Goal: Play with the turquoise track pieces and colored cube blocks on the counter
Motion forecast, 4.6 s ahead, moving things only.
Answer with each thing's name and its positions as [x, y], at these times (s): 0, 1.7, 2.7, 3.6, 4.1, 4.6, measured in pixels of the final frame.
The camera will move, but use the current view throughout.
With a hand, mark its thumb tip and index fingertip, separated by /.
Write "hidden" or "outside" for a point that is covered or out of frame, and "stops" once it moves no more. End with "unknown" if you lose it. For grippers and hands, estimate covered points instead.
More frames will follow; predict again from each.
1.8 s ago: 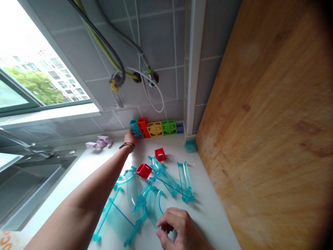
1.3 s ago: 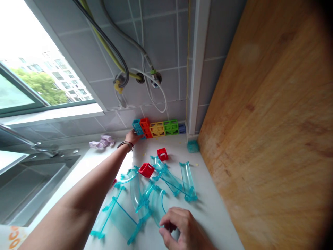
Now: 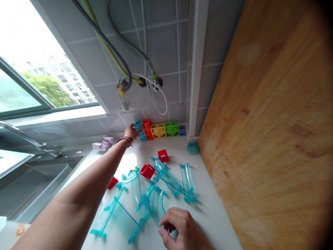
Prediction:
blue cube block stack: [140, 129] [107, 146] stops
red cube block: [112, 183] hidden [98, 191] [100, 189] [72, 196] [62, 198]
red cube block: [148, 171] hidden [140, 177] [141, 164] [118, 159] [107, 167]
left hand: [144, 131]/[138, 127] [63, 204]/[71, 197] [100, 196]/[104, 181] [105, 191]/[106, 177] [83, 196]/[79, 177] [61, 203]/[77, 179]

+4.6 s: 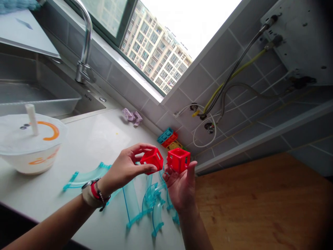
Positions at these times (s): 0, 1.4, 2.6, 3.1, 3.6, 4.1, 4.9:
red cube block: [152, 160] [153, 172] [153, 174] [145, 163] [143, 158] stops
red cube block: [178, 160] [174, 171] [171, 173] [161, 160] [158, 154] stops
left hand: [158, 166]/[155, 150] [159, 181]/[167, 163] [163, 184]/[168, 167] [159, 172]/[158, 156] [156, 165]/[154, 151] stops
right hand: [195, 160]/[175, 156] [176, 181]/[175, 162] [169, 182]/[171, 164] [177, 172]/[183, 156] [174, 169]/[175, 170] [170, 168]/[170, 170] [168, 170]/[167, 170]

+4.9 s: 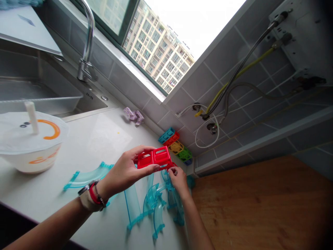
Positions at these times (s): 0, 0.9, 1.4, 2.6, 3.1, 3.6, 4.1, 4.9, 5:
red cube block: [146, 160] [145, 160] [145, 159] [145, 159] [145, 159] [145, 160] [143, 156] [140, 157] [140, 157]
red cube block: [172, 166] [175, 165] [175, 164] [175, 165] [175, 164] [176, 165] [179, 164] [173, 157] [174, 157]
left hand: [159, 167]/[157, 152] [159, 167]/[157, 152] [158, 165]/[157, 153] [158, 165]/[157, 152] [157, 164]/[156, 151] [158, 165]/[156, 152] [155, 163]/[154, 149] [151, 167]/[154, 149] [151, 167]/[154, 149]
right hand: [170, 170]/[169, 171] [173, 167]/[171, 164] [175, 168]/[173, 164] [173, 172]/[178, 163] [176, 174]/[178, 167] [180, 166]/[180, 160] [179, 168]/[180, 160] [178, 166]/[180, 150] [179, 166]/[180, 149]

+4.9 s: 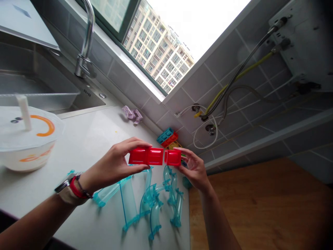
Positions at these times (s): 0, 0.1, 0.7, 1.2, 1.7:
right hand: [176, 167]/[178, 150] [177, 166]/[179, 150] [175, 165]/[173, 151] [175, 166]/[173, 151] [174, 166]/[172, 154]

